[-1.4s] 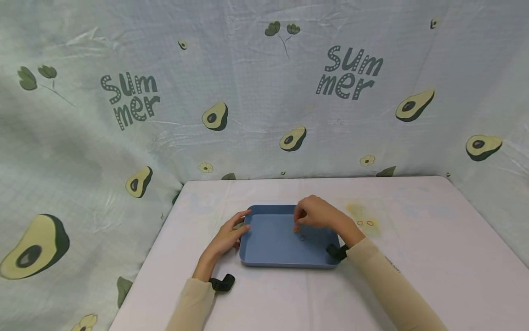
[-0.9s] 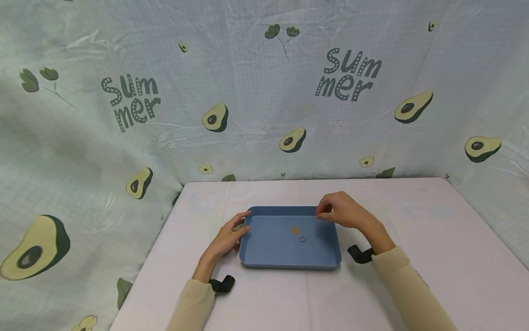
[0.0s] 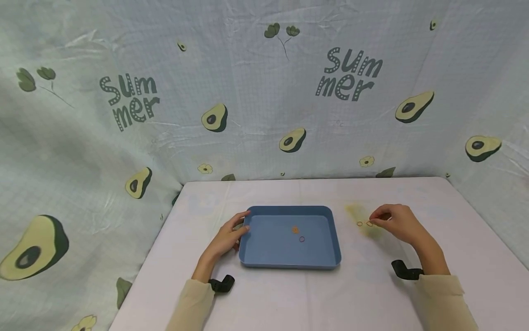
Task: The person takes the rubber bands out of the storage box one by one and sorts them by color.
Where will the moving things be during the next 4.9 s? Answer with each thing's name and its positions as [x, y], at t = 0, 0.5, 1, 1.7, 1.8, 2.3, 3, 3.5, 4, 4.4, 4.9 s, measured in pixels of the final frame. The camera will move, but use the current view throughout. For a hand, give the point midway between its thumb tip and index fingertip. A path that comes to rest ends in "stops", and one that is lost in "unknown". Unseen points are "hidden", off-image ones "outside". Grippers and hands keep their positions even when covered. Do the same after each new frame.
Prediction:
orange rubber band: [368, 223] [372, 232] stops
right hand: [365, 222] [372, 231] [373, 233] [373, 233] [373, 233] [374, 234] [373, 234] [373, 235] [368, 231] [352, 224] [319, 219]

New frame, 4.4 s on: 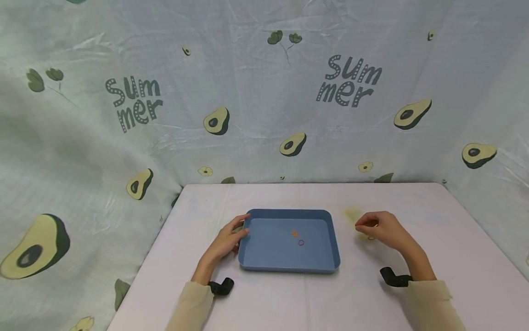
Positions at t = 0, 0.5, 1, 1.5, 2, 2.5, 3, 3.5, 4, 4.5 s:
red rubber band: [301, 243] [301, 243] [301, 243] [301, 243] [301, 242] [302, 242] [303, 241] [312, 229] [348, 221] [375, 228]
right hand: [351, 227] [318, 222] [299, 236] [299, 242] [300, 241] [301, 241] [303, 239] [310, 227] [346, 220] [372, 226]

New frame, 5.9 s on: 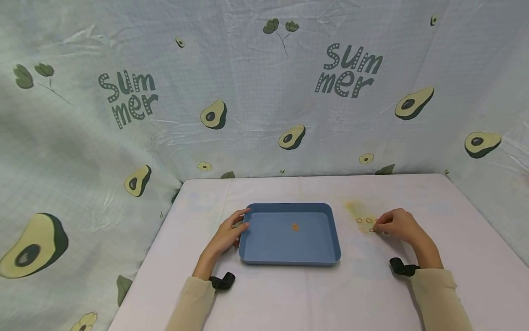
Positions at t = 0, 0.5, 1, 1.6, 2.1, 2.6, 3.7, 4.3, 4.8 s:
red rubber band: [375, 229] hidden hidden [386, 221] [389, 219] [389, 220] hidden [389, 221] [389, 221]
right hand: [372, 229] [371, 230] [372, 230] [387, 222] [392, 222] [391, 221] [340, 202] [295, 212] [288, 224]

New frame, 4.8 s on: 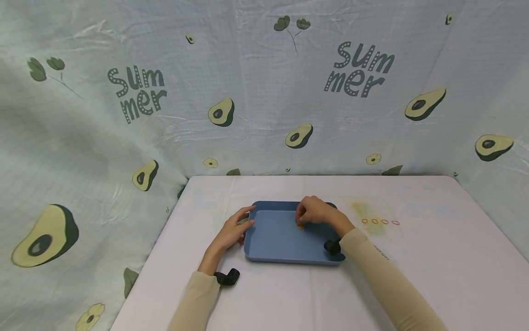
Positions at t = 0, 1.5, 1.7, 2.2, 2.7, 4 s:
yellow rubber band: [299, 225] [315, 210] [328, 212] [365, 219] [378, 224] [378, 232]
right hand: [294, 223] [312, 210] [325, 211] [362, 217] [375, 225] [376, 230]

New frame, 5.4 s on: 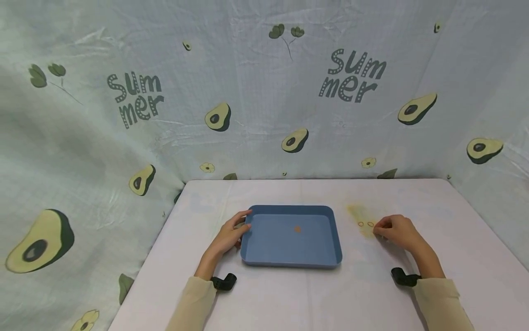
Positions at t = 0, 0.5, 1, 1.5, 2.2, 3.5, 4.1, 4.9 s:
yellow rubber band: hidden hidden hidden hidden hidden [299, 229] [311, 220] [353, 220]
right hand: [371, 231] [367, 229] [355, 221] [329, 212] [297, 223] [297, 228] [309, 217] [350, 218]

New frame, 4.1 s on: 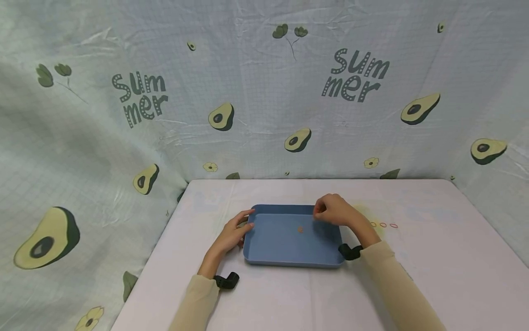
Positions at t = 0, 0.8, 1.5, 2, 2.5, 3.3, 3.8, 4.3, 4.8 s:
yellow rubber band: [314, 219] [356, 219] [385, 232] [387, 234] [386, 235] [386, 235] [386, 235] hidden hidden
right hand: [312, 217] [353, 218] [383, 229] [386, 232] [385, 232] [385, 232] [383, 228] [367, 223] [333, 211]

